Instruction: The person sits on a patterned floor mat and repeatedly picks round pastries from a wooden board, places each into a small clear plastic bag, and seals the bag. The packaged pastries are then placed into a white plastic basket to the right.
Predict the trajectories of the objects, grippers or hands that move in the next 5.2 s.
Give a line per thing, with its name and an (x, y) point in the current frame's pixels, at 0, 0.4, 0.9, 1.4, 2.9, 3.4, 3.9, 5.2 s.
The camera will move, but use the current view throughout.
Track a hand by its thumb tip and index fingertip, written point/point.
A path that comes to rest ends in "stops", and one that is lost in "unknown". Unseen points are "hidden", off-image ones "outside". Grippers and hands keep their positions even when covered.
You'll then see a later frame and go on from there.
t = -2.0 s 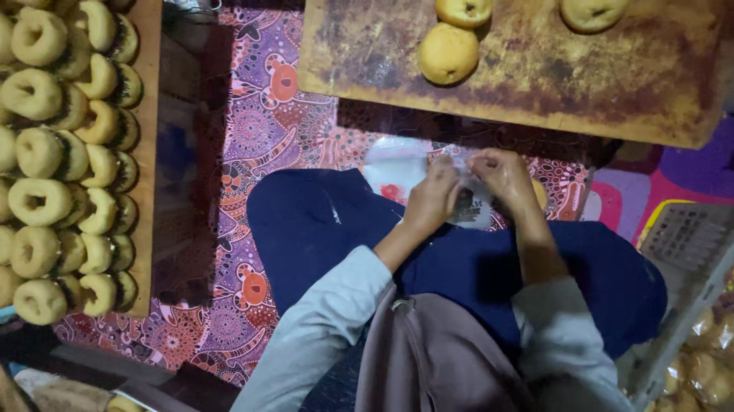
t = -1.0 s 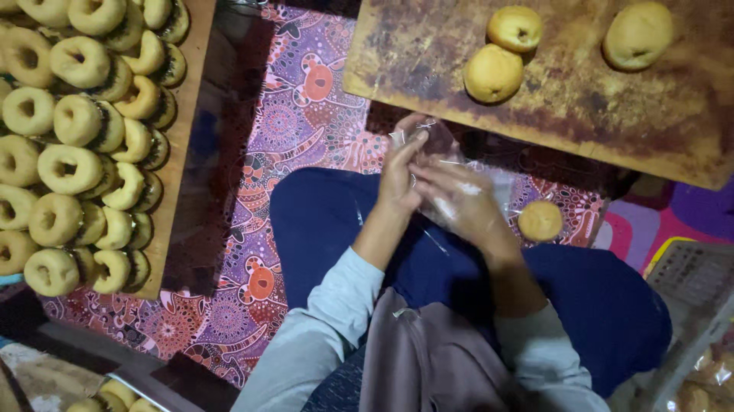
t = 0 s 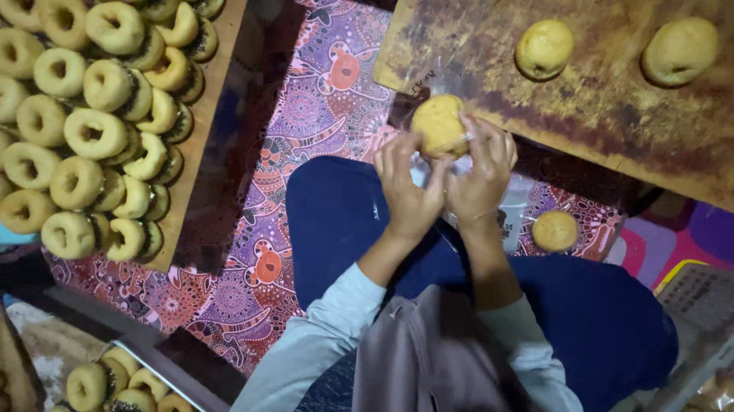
round golden pastry: (440, 126) (383, 159) (324, 271) (336, 266) (549, 238) (553, 237) stops
round yellow pastry: (545, 48) (545, 48) (545, 48) (545, 48) (545, 48) (545, 48) (545, 48) (447, 103)
small clear printed plastic bag: (436, 120) (386, 163) (332, 255) (341, 251) (549, 238) (553, 237) stops
small clear printed plastic bag: hidden (499, 222) (499, 222) (499, 222) (499, 222) (507, 224) (504, 200) (449, 107)
left hand: (449, 166)/(418, 142) (411, 227)/(403, 194) (306, 233)/(306, 221) (307, 249)/(313, 241) (488, 207)/(492, 196) (491, 209)/(494, 204) (483, 166)/(480, 145) (445, 135)/(425, 98)
right hand: (435, 161)/(464, 118) (405, 185)/(411, 142) (326, 261)/(327, 255) (373, 214)/(365, 189) (579, 218)/(590, 214) (538, 185)/(548, 183) (526, 199)/(527, 183) (435, 132)/(470, 89)

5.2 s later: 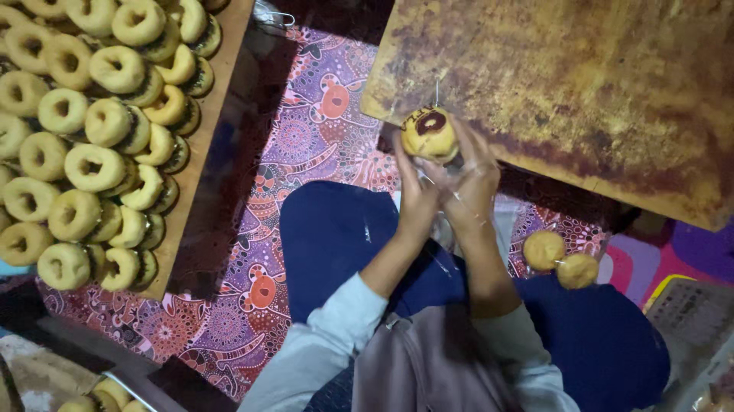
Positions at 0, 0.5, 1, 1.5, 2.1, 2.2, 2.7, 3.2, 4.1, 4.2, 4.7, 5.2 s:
round yellow pastry: (430, 134) (330, 272) (349, 277) (349, 274) (343, 277) (345, 283) (338, 272) (521, 255) (493, 262) (500, 259) (621, 302) hidden
wrapped round pastry: (577, 270) (577, 270) (577, 270) (577, 270) (577, 270) (577, 270) (577, 270) (577, 270) (520, 294) (518, 295) hidden hidden
small clear printed plastic bag: (431, 140) (343, 264) (349, 270) (346, 273) (336, 271) (339, 278) (334, 266) (509, 256) (495, 263) (502, 260) (636, 306) hidden
left hand: (427, 166)/(409, 131) (311, 247)/(317, 245) (324, 265)/(327, 260) (325, 265)/(328, 257) (300, 271)/(314, 262) (309, 273)/(317, 265) (308, 269)/(311, 278) (472, 254)/(466, 248) (486, 250)/(493, 255) (485, 249)/(495, 253) (604, 266)/(619, 270) outside
right hand: (420, 162)/(451, 122) (339, 273)/(339, 266) (358, 230)/(344, 208) (360, 238)/(354, 223) (355, 267)/(351, 254) (348, 261)/(344, 259) (369, 255)/(370, 261) (533, 251)/(523, 240) (510, 282)/(516, 266) (515, 289)/(513, 269) (661, 333)/(663, 299) (724, 354)/outside

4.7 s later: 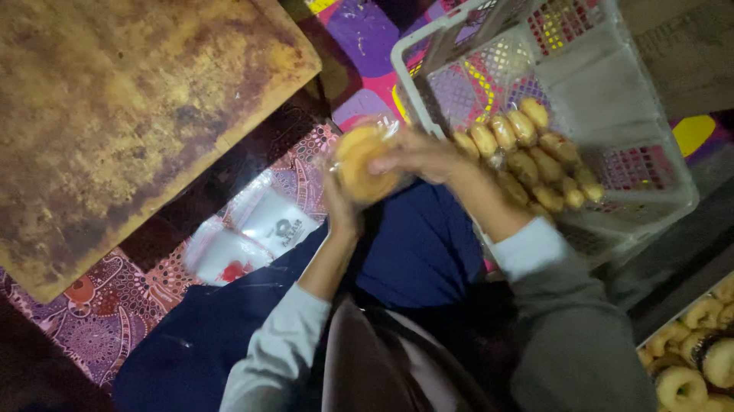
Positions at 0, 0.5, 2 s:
left hand: (320, 166)/(342, 147) (471, 65)/(465, 59) (208, 153)/(204, 127)
right hand: (376, 167)/(364, 138) (443, 106)/(454, 71) (357, 150)/(359, 144)

